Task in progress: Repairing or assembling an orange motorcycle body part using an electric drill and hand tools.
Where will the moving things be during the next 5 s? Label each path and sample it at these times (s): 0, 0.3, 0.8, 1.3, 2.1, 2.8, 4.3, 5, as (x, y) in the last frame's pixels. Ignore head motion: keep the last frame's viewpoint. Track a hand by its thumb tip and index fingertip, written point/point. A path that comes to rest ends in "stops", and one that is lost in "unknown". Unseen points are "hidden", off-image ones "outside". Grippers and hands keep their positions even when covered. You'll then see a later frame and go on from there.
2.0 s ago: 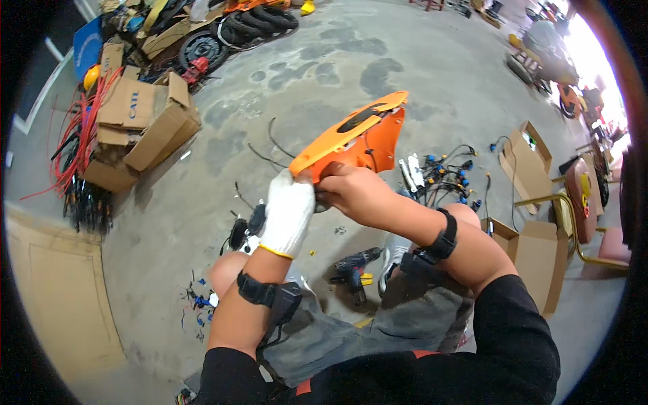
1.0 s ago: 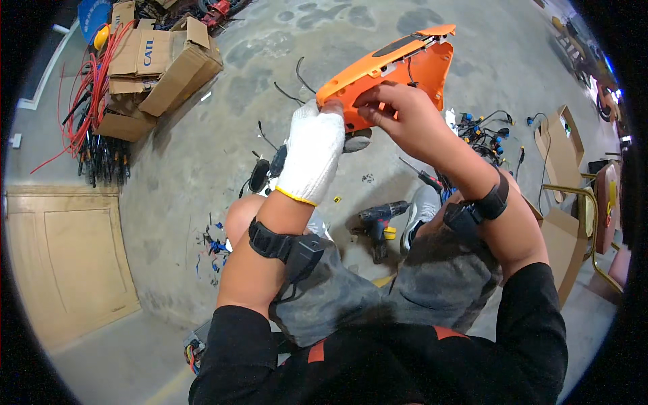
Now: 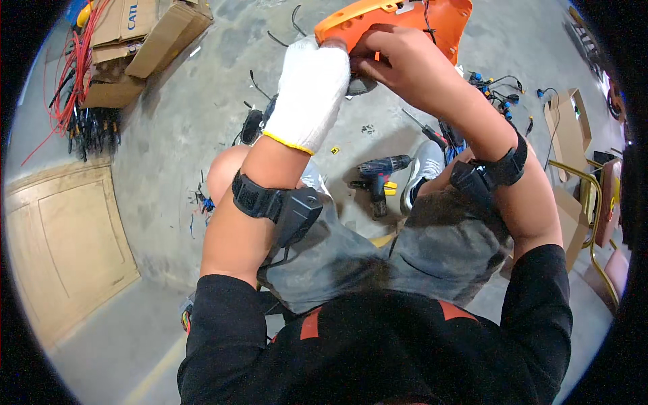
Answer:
orange plastic motorcycle cowl: (405, 18) (404, 16) (413, 18) (401, 19) (403, 13) (403, 23) (412, 21) (371, 11)
left hand: (340, 49)/(343, 58) (341, 43)/(355, 48) (343, 54)/(342, 50) (342, 34)/(352, 41) (335, 42)/(339, 47) (335, 46)/(339, 56) (341, 45)/(346, 53) (316, 21)/(338, 36)
right hand: (358, 66)/(360, 55) (367, 58)/(367, 48) (366, 66)/(364, 55) (356, 67)/(357, 56) (366, 52)/(369, 44) (360, 69)/(368, 61) (367, 66)/(376, 60) (379, 58)/(370, 42)

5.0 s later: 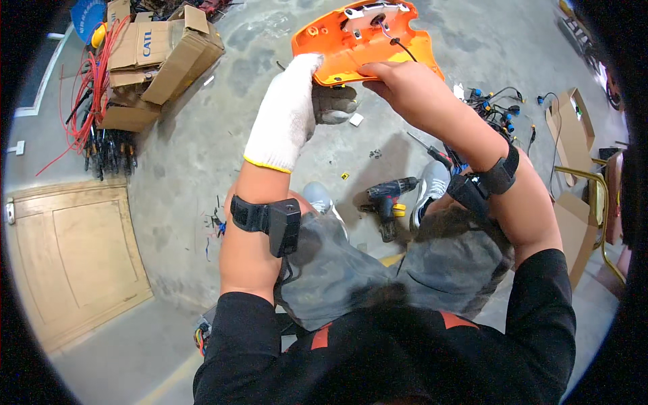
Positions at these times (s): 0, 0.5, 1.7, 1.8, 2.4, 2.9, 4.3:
orange plastic motorcycle cowl: (364, 43) (378, 28) (351, 34) (349, 34) (342, 23) outside (191, 119)
left hand: (316, 56)/(337, 68) (374, 56)/(363, 43) (279, 35)/(303, 16) (272, 35)/(299, 16) (216, 50)/(282, 5) (328, 36)/(371, 49) (222, 95)/(232, 76)
right hand: (375, 86)/(367, 72) (375, 76)/(372, 62) (464, 2)/outside (456, 6)/(460, 3) (444, 30)/(430, 16) (429, 20)/outside (354, 177)/(359, 173)

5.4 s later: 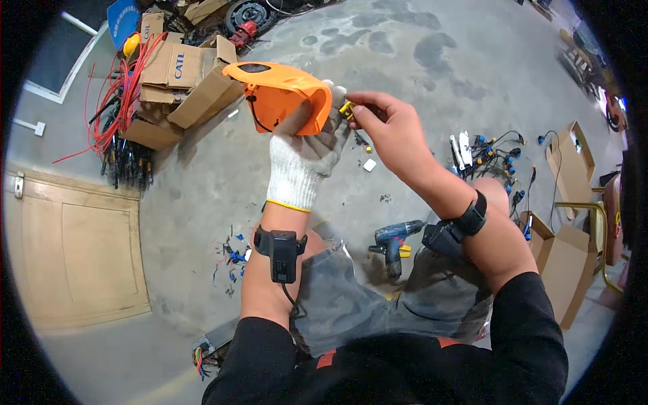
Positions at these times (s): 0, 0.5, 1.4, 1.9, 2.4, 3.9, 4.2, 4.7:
orange plastic motorcycle cowl: (281, 93) (281, 84) (284, 85) (271, 91) (261, 82) (230, 131) (238, 121) (266, 117)
left hand: (304, 99)/(317, 90) (303, 97)/(318, 83) (336, 96)/(342, 83) (323, 96)/(332, 82) (326, 95)/(336, 83) (260, 128)/(265, 121) (257, 125)/(260, 123) (283, 118)/(281, 115)
right hand: (356, 108)/(348, 99) (355, 107)/(347, 104) (370, 105)/(356, 103) (367, 104)/(351, 102) (370, 109)/(359, 106) (346, 209)/(351, 207) (342, 210)/(342, 208) (363, 197)/(366, 200)

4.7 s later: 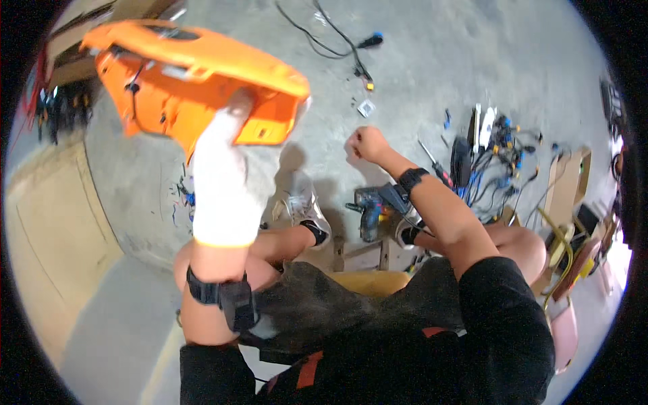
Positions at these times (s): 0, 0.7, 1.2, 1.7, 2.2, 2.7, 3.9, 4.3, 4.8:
orange plastic motorcycle cowl: (192, 89) (105, 180) (97, 360) outside (294, 303) (330, 161) (320, 164) (322, 164) (331, 168)
small dark screw: hidden hidden hidden hidden (381, 324) (379, 274) (374, 237) (376, 235) hidden
left hand: (230, 97)/(230, 69) (196, 177)/(168, 123) (156, 361)/(131, 326) outside/(183, 384) (352, 314)/(354, 297) (366, 227)/(364, 214) (361, 222)/(359, 218) (360, 224)/(359, 224) (373, 224)/(372, 210)
right hand: (345, 142)/(348, 146) (485, 238)/(488, 227) outside (419, 357)/(419, 352) (383, 327)/(384, 321) (375, 279)/(379, 274) (378, 244)/(382, 236) (381, 242)/(383, 234) (382, 237)/(386, 231)

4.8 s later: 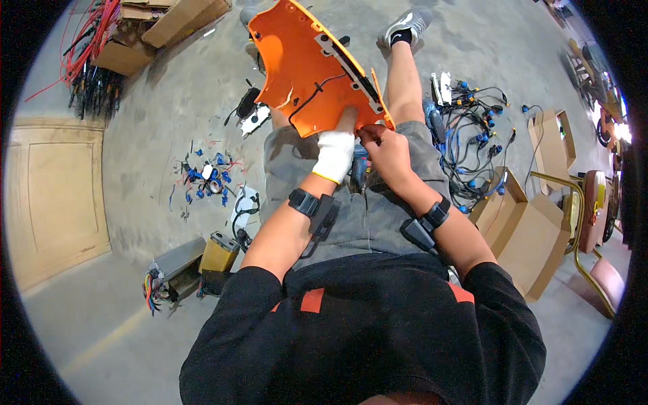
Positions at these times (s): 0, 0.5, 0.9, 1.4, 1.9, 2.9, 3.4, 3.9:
orange plastic motorcycle cowl: (314, 73) (327, 72) (338, 68) (330, 71) (321, 72) (334, 70) (326, 69) (307, 81)
left hand: (354, 129)/(351, 118) (357, 122)/(352, 120) (360, 129)/(356, 114) (353, 132)/(352, 121) (352, 129)/(350, 115) (356, 116)/(352, 126) (353, 118)/(351, 124) (341, 112)/(341, 114)

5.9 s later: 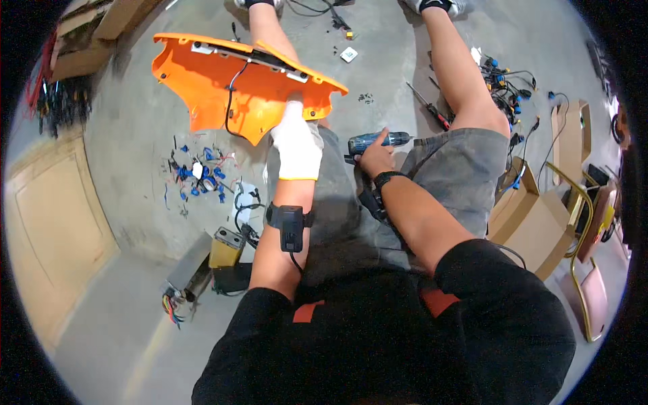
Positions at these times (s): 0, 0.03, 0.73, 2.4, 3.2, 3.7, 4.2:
orange plastic motorcycle cowl: (243, 86) (246, 85) (227, 100) (269, 57) (273, 49) (311, 40) (306, 43)
blue and black cordless drill: (372, 145) (373, 144) (348, 120) (400, 151) stops
left hand: (298, 94)/(284, 84) (300, 94)/(284, 83) (279, 108)/(269, 100) (319, 89)/(311, 82) (322, 88)/(317, 83) (330, 90)/(327, 92) (331, 91)/(330, 92)
right hand: (366, 157)/(390, 129) (367, 157)/(390, 128) (338, 134)/(368, 107) (396, 172)/(386, 157) (397, 173)/(389, 158) (395, 174)/(388, 160) (394, 176)/(389, 166)

